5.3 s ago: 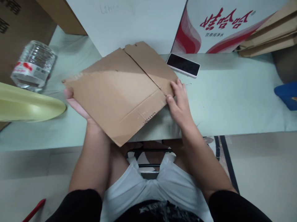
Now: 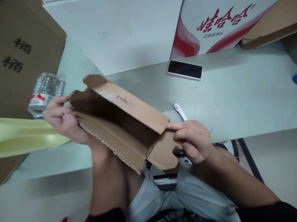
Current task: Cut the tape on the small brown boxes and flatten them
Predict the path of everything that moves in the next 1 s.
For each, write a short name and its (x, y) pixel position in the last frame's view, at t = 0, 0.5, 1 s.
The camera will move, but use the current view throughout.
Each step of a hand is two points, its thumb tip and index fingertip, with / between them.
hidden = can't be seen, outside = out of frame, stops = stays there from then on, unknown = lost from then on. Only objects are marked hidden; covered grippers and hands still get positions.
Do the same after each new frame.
small brown box with notched flaps: (126, 125) (119, 130) (121, 120)
left hand: (69, 118)/(65, 117) (59, 129)/(64, 128) (67, 123)/(71, 117)
right hand: (182, 142)/(174, 142) (181, 145)/(172, 140) (162, 124)/(175, 105)

